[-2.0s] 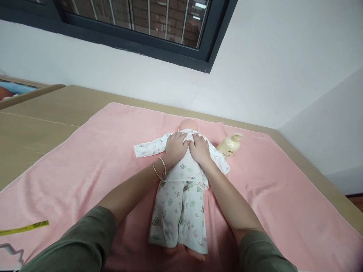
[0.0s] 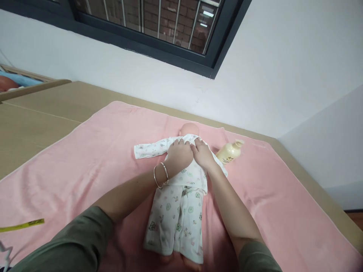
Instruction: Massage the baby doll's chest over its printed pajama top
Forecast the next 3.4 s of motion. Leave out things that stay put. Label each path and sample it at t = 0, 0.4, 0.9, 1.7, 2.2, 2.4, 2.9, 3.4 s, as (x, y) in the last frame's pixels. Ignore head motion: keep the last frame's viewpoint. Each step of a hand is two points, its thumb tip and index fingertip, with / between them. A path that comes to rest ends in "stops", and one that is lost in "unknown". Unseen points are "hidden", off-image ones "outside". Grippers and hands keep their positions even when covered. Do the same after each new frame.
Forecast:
left hand: (188, 147)/(187, 145) (185, 142)/(185, 141) (188, 143)/(189, 138) (184, 142)/(186, 138) (183, 143)/(186, 138) (183, 143)/(186, 138) (190, 145)/(190, 140) (220, 127)/(225, 133)
right hand: (192, 144)/(191, 140) (189, 148)/(189, 140) (193, 143)/(193, 137) (192, 144)/(191, 135) (191, 144)/(190, 136) (191, 144)/(190, 135) (227, 139)/(226, 125) (250, 147)/(244, 136)

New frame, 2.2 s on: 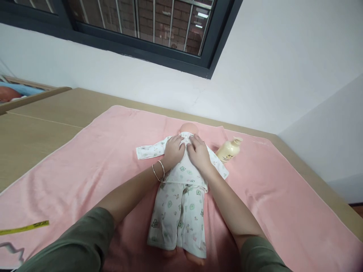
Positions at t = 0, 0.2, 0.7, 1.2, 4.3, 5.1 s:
left hand: (182, 142)/(185, 138) (182, 143)/(185, 138) (189, 144)/(189, 140) (217, 126)/(223, 131) (204, 138)/(206, 128) (182, 136)/(186, 139)
right hand: (190, 143)/(189, 136) (190, 143)/(189, 135) (224, 136)/(223, 123) (247, 143)/(241, 133) (201, 154)/(209, 126) (185, 149)/(187, 140)

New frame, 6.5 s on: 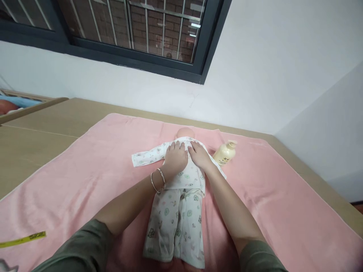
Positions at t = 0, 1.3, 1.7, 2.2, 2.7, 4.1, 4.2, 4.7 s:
left hand: (185, 151)/(183, 143) (182, 153)/(183, 151) (182, 147)/(183, 147) (182, 145)/(183, 147) (181, 145)/(182, 147) (182, 154)/(182, 155) (181, 148)/(180, 152) (184, 156)/(184, 158)
right hand: (189, 146)/(190, 141) (190, 145)/(187, 147) (185, 152)/(185, 151) (189, 147)/(189, 145) (189, 147)/(189, 142) (193, 147)/(190, 149) (189, 150)/(188, 150) (192, 144)/(190, 147)

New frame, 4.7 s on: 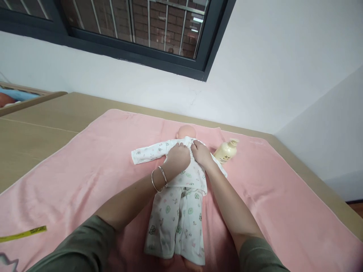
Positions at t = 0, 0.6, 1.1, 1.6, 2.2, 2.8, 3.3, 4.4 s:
left hand: (185, 153)/(185, 155) (183, 144)/(182, 140) (185, 152)/(184, 153) (182, 145)/(182, 148) (182, 139)/(181, 145) (179, 139)/(181, 145) (181, 141)/(183, 138) (179, 142)/(181, 139)
right hand: (193, 142)/(190, 144) (190, 143)/(189, 142) (190, 143)/(189, 144) (188, 147)/(188, 144) (185, 151)/(184, 143) (182, 154)/(184, 144) (189, 144)/(188, 137) (184, 146)/(182, 140)

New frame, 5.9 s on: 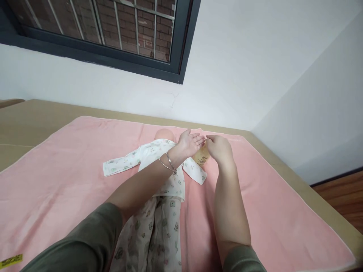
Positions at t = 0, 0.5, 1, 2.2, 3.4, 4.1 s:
left hand: (191, 130)/(200, 133) (169, 143)/(177, 141) (147, 125)/(165, 128) unknown
right hand: (210, 141)/(203, 144) (204, 138)/(199, 146) (147, 147)/(155, 124) unknown

